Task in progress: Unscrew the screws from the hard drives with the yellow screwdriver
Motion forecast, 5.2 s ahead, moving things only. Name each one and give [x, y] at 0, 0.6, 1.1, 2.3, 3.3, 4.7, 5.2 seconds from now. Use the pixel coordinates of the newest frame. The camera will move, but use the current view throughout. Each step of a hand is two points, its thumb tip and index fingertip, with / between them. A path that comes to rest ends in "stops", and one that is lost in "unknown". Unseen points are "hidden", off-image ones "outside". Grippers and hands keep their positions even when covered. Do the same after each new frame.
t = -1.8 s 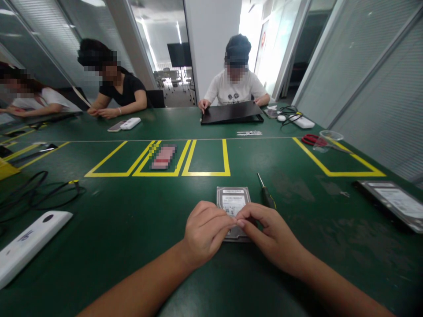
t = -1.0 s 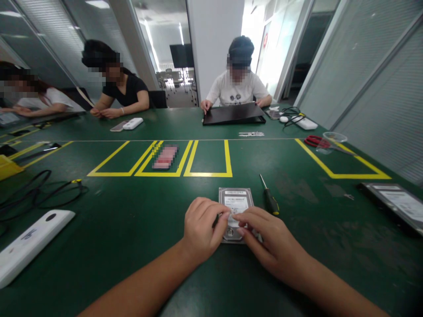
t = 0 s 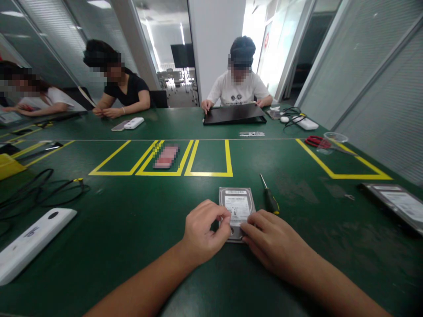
left hand: [226, 217]/[231, 219] [239, 212]/[240, 215] [254, 216]/[253, 218] [253, 207]/[251, 211] stops
right hand: [248, 235]/[245, 234] [255, 245]/[249, 227] [262, 234]/[262, 234] [256, 240]/[255, 230] stops

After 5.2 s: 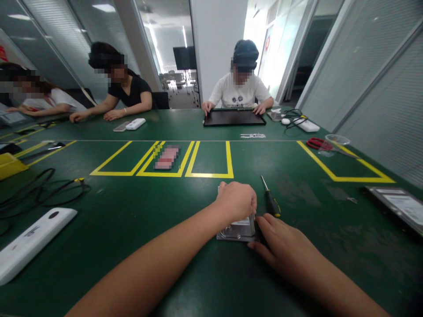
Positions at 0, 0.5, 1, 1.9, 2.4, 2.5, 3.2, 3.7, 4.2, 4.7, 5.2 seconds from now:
yellow and black screwdriver: [270, 198] [270, 198] [269, 196] [276, 179] [264, 163] [266, 164] [286, 167] [283, 182] [280, 188] [280, 188] [275, 188]
left hand: [251, 208]/[253, 212] [255, 225]/[250, 223] [261, 243]/[262, 230] [261, 243]/[260, 236] [263, 245]/[261, 237] [263, 245]/[261, 237] [262, 242]/[262, 234] [261, 242]/[262, 232] [260, 241]/[259, 234] stops
right hand: [256, 243]/[255, 233] [268, 240]/[263, 234] [273, 205]/[279, 205] [276, 180]/[279, 177] [267, 160]/[270, 159] [273, 160]/[276, 157] [293, 165]/[297, 159] [287, 174]/[290, 162] [283, 183]/[287, 167] [284, 181]/[287, 166] [272, 184]/[279, 168]

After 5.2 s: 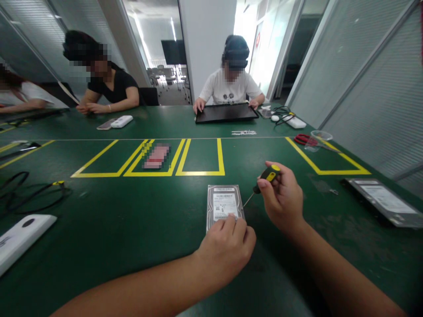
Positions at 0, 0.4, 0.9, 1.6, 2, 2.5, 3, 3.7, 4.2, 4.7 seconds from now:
yellow and black screwdriver: [261, 184] [259, 185] [256, 186] [248, 189] [250, 189] [251, 190] [254, 192] [249, 193] stops
right hand: [258, 180]/[265, 164] [256, 181]/[263, 165] [255, 181]/[261, 163] [249, 190]/[254, 172] [252, 182]/[256, 171] [259, 185]/[259, 167] [262, 183]/[260, 172] [253, 173]/[254, 179] [255, 174]/[259, 170] [254, 176]/[255, 170]

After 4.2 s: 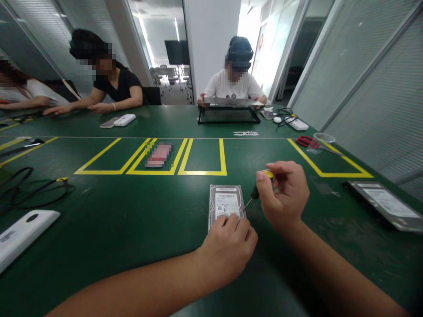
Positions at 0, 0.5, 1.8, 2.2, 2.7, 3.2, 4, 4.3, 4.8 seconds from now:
right hand: [260, 174]/[265, 170] [259, 176]/[260, 170] [256, 182]/[262, 170] [259, 182]/[263, 169] [258, 180]/[262, 168] [255, 182]/[262, 171] [261, 182]/[264, 169] [256, 182]/[263, 171] [256, 183]/[263, 174]

